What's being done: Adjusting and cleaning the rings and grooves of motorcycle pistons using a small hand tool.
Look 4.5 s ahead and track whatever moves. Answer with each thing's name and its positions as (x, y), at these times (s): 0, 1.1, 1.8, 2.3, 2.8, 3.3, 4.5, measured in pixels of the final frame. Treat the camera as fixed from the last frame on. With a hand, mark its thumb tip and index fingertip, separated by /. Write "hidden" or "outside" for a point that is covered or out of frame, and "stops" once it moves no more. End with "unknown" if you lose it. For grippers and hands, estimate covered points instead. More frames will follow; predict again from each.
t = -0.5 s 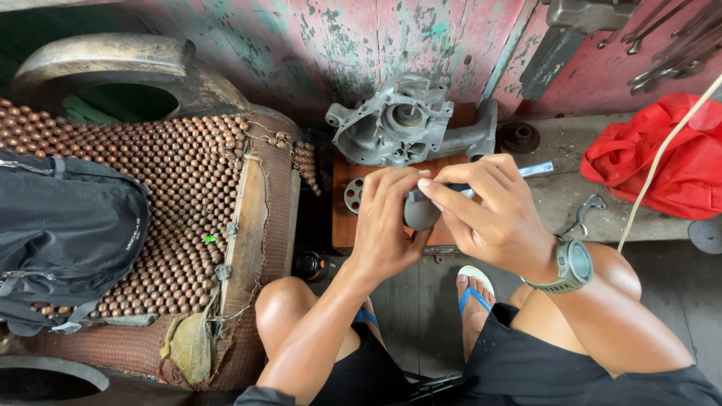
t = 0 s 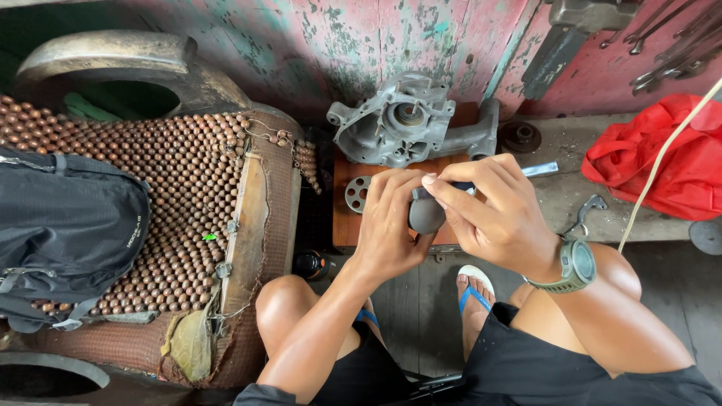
grey domed motorcycle piston: (424, 213) (407, 203) (408, 202) (396, 193) (394, 190) (394, 191) (424, 214)
thin blue metal scraper blade: (485, 180) (487, 180) (484, 179) (480, 182) (473, 187) (473, 191) (492, 180)
left hand: (433, 214)/(429, 177) (424, 215)/(411, 172) (427, 214)/(412, 172) (425, 207)/(399, 165) (413, 209)/(395, 161) (418, 204)/(395, 161) (433, 220)/(429, 181)
right hand: (445, 193)/(426, 180) (450, 193)/(430, 182) (450, 192)/(430, 180) (444, 200)/(425, 187) (437, 202)/(419, 193) (435, 208)/(416, 200) (452, 191)/(430, 181)

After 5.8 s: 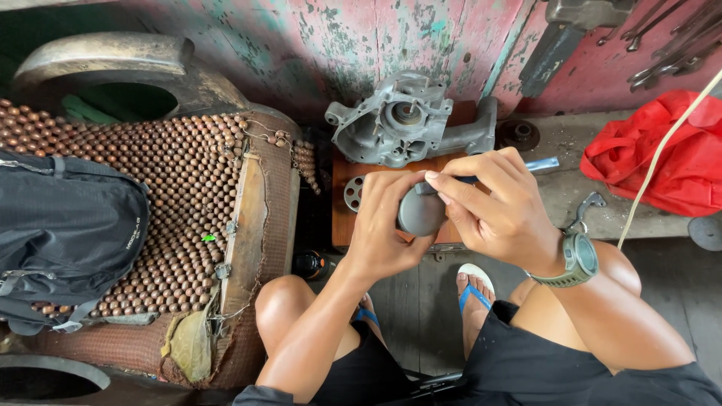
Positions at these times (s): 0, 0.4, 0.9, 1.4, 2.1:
grey domed motorcycle piston: (421, 210) (420, 214) (420, 216) (411, 208) (396, 192)
thin blue metal scraper blade: (486, 176) (480, 193) (477, 195) (486, 180) (469, 197)
left hand: (435, 219)/(424, 177) (437, 214)/(430, 177) (439, 216)/(426, 179) (427, 214)/(415, 175) (422, 205)/(394, 163)
right hand: (451, 191)/(429, 178) (437, 208)/(419, 203) (435, 212)/(419, 205) (448, 194)/(430, 183) (428, 214)/(411, 206)

